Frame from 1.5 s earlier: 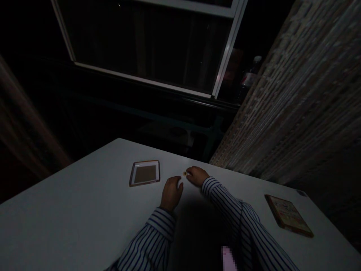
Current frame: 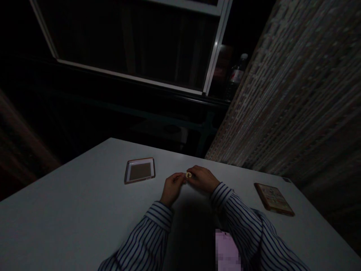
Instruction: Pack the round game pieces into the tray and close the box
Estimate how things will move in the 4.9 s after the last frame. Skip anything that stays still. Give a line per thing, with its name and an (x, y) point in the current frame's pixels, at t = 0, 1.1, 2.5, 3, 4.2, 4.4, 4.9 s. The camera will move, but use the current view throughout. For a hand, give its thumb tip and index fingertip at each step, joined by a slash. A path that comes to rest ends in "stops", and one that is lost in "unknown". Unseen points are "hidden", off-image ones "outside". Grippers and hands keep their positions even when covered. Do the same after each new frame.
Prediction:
round wooden game piece: (189, 175) (222, 182) (235, 174) (235, 177) (231, 175) stops
left hand: (185, 175)/(186, 176) (222, 184)/(220, 180) (235, 174)/(232, 173) (235, 177)/(233, 176) (233, 176)/(229, 172) stops
right hand: (188, 179)/(186, 174) (223, 187)/(220, 180) (236, 179)/(234, 174) (237, 181)/(233, 178) stops

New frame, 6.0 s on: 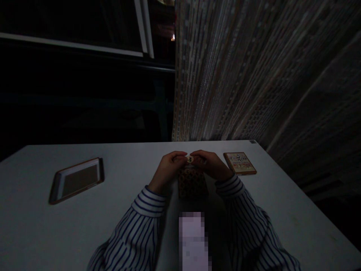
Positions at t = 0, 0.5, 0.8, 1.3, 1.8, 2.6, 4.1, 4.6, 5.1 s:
left hand: (188, 159)/(188, 155) (188, 160)/(187, 156) (186, 159)/(186, 155) (173, 153)/(172, 150) (180, 161)/(179, 158) unknown
right hand: (192, 164)/(190, 157) (191, 165)/(188, 157) (192, 164)/(190, 157) (197, 160)/(194, 154) (197, 168)/(194, 163) (197, 169)/(195, 169) stops

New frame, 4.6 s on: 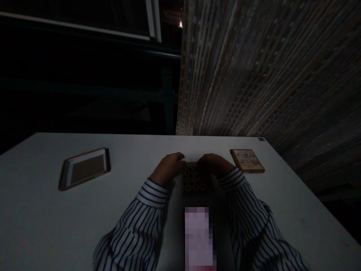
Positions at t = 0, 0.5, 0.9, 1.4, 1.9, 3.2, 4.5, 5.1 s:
left hand: (184, 161)/(186, 157) (184, 161)/(185, 157) (184, 162)/(186, 157) (184, 161)/(186, 157) (184, 159)/(185, 155) (182, 192)/(184, 180) (179, 191)/(180, 179) (167, 176)/(165, 169)
right hand: (203, 166)/(200, 166) (202, 166)/(199, 164) (202, 166)/(200, 165) (202, 166)/(199, 165) (208, 164)/(204, 160) (210, 189)/(205, 178) (206, 209)/(202, 188) (206, 192)/(203, 183)

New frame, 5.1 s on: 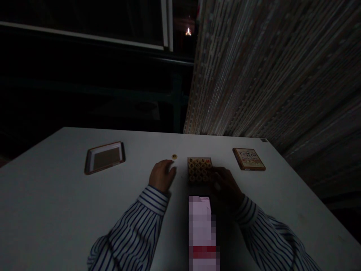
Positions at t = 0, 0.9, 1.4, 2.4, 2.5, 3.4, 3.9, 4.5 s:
round wooden game piece: (174, 157) (174, 157) (173, 154) (195, 148) (198, 148) (210, 147) (209, 148) (211, 153)
left hand: (174, 168)/(173, 162) (176, 159)/(174, 156) (175, 157)/(175, 154) (201, 153)/(197, 148) (204, 152)/(200, 148) (212, 147)/(213, 147) (209, 148)/(208, 148) (198, 149)/(199, 149)
right hand: (209, 182)/(206, 175) (185, 156)/(182, 154) (188, 156)/(185, 149) (208, 148)/(204, 143) (210, 147)/(206, 145) (213, 148)/(210, 148) (209, 154)/(207, 148) (210, 156)/(210, 153)

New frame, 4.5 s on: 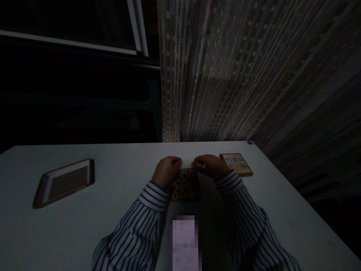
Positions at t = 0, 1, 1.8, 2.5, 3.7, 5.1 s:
left hand: (181, 161)/(183, 160) (184, 170)/(184, 166) (185, 170)/(184, 167) (185, 170)/(184, 167) (186, 169)/(185, 167) (172, 166)/(172, 162)
right hand: (195, 167)/(194, 163) (196, 173)/(195, 169) (195, 173)/(194, 170) (197, 171)/(195, 168) (198, 171)/(195, 170) (203, 174)/(200, 169)

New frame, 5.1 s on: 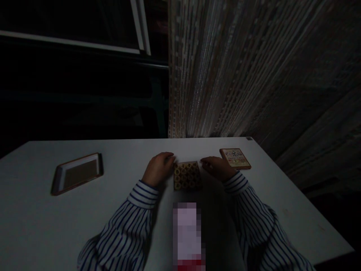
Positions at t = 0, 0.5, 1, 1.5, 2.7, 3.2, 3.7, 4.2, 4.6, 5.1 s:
left hand: (175, 158)/(175, 156) (173, 190)/(173, 177) (174, 191)/(176, 180) (174, 190)/(175, 179) (170, 188)/(172, 177) (170, 189)/(172, 177) (169, 189)/(171, 176) (163, 187)/(164, 179) (142, 190)/(145, 185) (115, 196)/(118, 187)
right hand: (204, 167)/(200, 162) (204, 188)/(201, 174) (200, 187)/(196, 177) (199, 186)/(195, 176) (195, 184)/(192, 177) (195, 185)/(191, 176) (195, 185)/(193, 175) (197, 179)/(197, 167) (183, 177)/(182, 168) (154, 178)/(155, 170)

